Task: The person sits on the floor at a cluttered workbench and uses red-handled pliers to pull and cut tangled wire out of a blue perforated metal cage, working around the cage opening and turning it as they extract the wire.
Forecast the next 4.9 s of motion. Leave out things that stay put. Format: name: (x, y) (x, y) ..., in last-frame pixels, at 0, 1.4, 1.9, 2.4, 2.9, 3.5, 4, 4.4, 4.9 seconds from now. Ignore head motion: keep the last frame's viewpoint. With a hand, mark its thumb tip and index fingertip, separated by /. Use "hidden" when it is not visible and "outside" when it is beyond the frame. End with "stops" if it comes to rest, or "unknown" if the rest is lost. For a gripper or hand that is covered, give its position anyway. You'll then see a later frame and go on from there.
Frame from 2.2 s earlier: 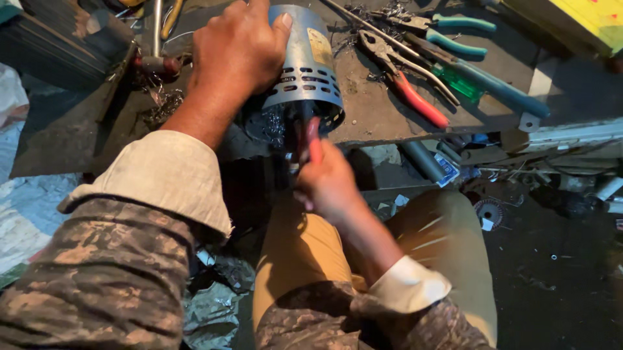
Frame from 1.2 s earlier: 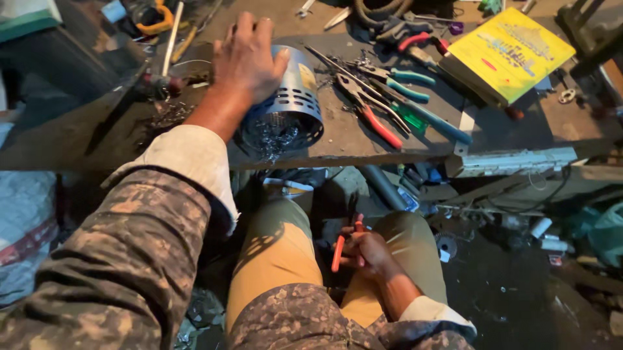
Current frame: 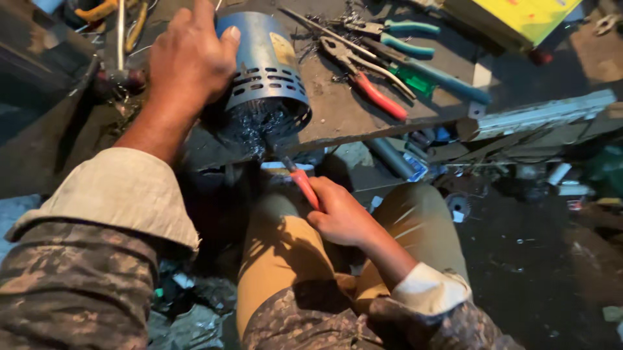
red-handled cutting pliers: (300, 179) (358, 219) (355, 223) (353, 218) (356, 219) (284, 173) (282, 167) (288, 162) (286, 169)
left hand: (236, 32)/(209, 9) (241, 4)/outside (235, 16)/outside (238, 16)/(203, 7) (241, 10)/outside (243, 13)/outside (247, 17)/(213, 2) (247, 17)/(214, 6) (241, 31)/(211, 17)
right hand: (313, 217)/(304, 191) (361, 225)/(347, 215) (356, 230)/(345, 219) (356, 227)/(346, 217) (358, 231)/(345, 215) (315, 198)/(274, 171) (315, 191)/(269, 165) (313, 189)/(278, 158) (312, 198)/(279, 168)

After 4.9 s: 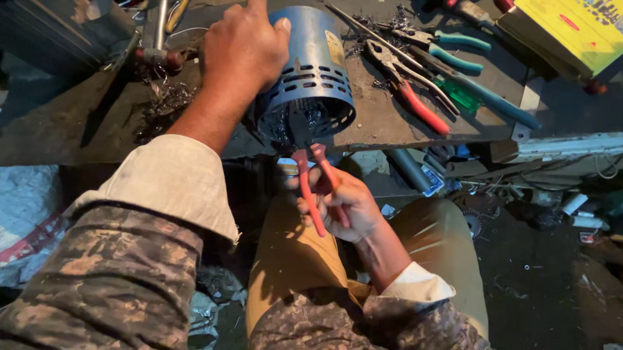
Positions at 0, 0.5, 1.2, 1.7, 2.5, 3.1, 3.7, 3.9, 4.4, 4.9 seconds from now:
red-handled cutting pliers: (312, 170) (318, 156) (334, 149) (311, 161) (315, 148) (343, 140) (318, 167) (341, 169) (332, 152) (310, 162)
left hand: (286, 21)/(257, 3) (288, 16)/outside (295, 11)/(266, 5) (281, 26)/(254, 2) (283, 18)/(254, 4) (287, 18)/(259, 3) (285, 19)/outside (283, 21)/(256, 5) (294, 10)/(264, 6) unknown
right hand: (336, 203)/(305, 168) (334, 196)/(330, 170) (349, 182)/(332, 166) (321, 201)/(312, 183) (335, 188)/(330, 170) (354, 173)/(328, 150) (335, 205)/(326, 174) (356, 211)/(334, 187) (343, 176)/(319, 162) (311, 189)/(293, 165)

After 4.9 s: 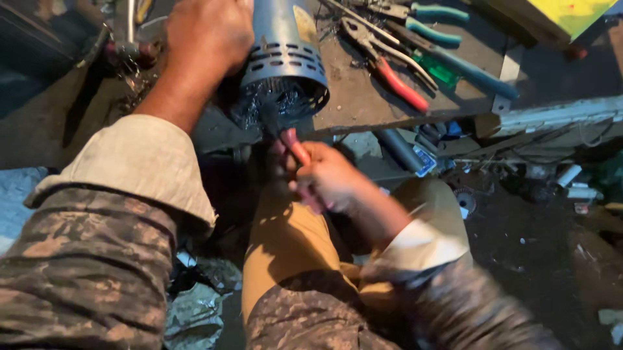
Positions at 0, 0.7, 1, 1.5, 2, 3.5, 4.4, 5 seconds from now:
red-handled cutting pliers: (292, 148) (306, 170) (289, 156) (297, 145) (311, 121) (311, 168) (293, 152) (300, 163)
right hand: (294, 175)/(275, 152) (339, 191)/(292, 161) (318, 171)/(273, 140) (323, 163)/(288, 133) (335, 139)/(299, 109) (336, 194)/(294, 160) (315, 173)/(283, 144) (334, 186)/(288, 159)

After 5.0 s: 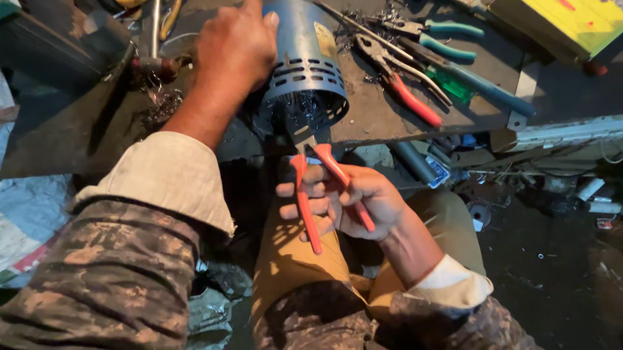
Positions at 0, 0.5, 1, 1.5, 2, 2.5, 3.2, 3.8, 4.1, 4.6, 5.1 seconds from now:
red-handled cutting pliers: (315, 177) (314, 148) (313, 180) (302, 165) (313, 183) (302, 173) (299, 180) (294, 189) (302, 186) (310, 172) (308, 181)
right hand: (349, 200)/(304, 172) (336, 155)/(313, 127) (351, 200)/(303, 173) (326, 168)/(292, 141) (343, 209)/(298, 174) (318, 178)/(293, 157) (320, 207)/(288, 183) (313, 215)/(285, 189) (330, 211)/(287, 181) (328, 176)/(306, 163) (319, 205)/(301, 180)

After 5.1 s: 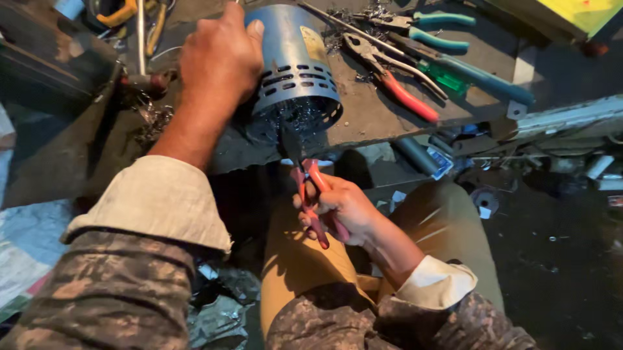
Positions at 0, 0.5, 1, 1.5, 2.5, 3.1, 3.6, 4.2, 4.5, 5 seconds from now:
red-handled cutting pliers: (308, 185) (355, 214) (371, 207) (369, 204) (373, 201) (302, 172) (305, 166) (386, 175) (386, 171) (411, 174)
blue perforated cylindrical metal cage: (293, 70) (284, 68) (267, 68) (261, 81) (239, 92) (241, 114) (241, 117) (246, 122) (224, 116) (224, 116)
tangled bundle of wire: hidden hidden hidden (321, 59) (303, 110) (301, 117) (301, 117) (324, 135) (352, 127) (376, 130)
left hand: (259, 27)/(235, 17) (251, 17)/(219, 8) (218, 48)/(196, 44) outside (246, 30)/(209, 27) (247, 54)/(222, 46) (247, 58)/(222, 54) (253, 59)/(229, 51) (315, 128)/(314, 76) (344, 134)/(339, 134)
right hand: (321, 209)/(301, 185) (370, 245)/(343, 217) (373, 223)/(355, 201) (372, 221)/(352, 201) (392, 237)/(359, 206) (337, 194)/(288, 173) (316, 177)/(292, 164) (398, 205)/(377, 180) (401, 201)/(379, 175) (430, 213)/(416, 196)

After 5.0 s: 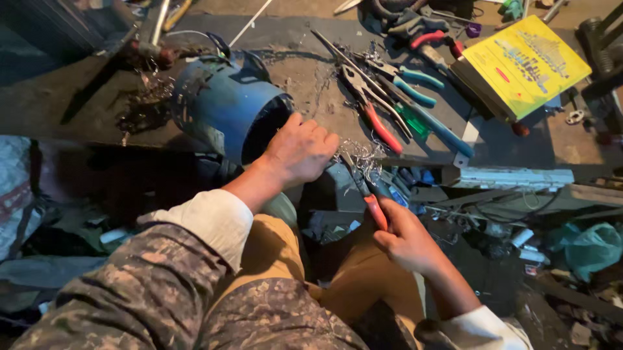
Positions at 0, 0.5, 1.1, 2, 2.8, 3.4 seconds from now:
red-handled cutting pliers: (371, 201) (370, 231) (356, 115) (261, 60) (271, 62) (292, 69)
blue perforated cylindrical metal cage: (231, 109) (231, 109) (231, 109) (223, 99) (230, 105) (229, 109)
tangled bundle of wire: (350, 156) (340, 180) (310, 197) (160, 163) (160, 111) (160, 79)
left hand: (324, 152)/(319, 151) (310, 160)/(306, 160) (284, 180)/(283, 175) (195, 163)/(215, 163) unknown
right hand: (379, 238)/(371, 221) (383, 264)/(360, 236) (330, 158)/(343, 128) (262, 85)/(265, 70) (269, 82)/(275, 69) (271, 101)/(292, 98)

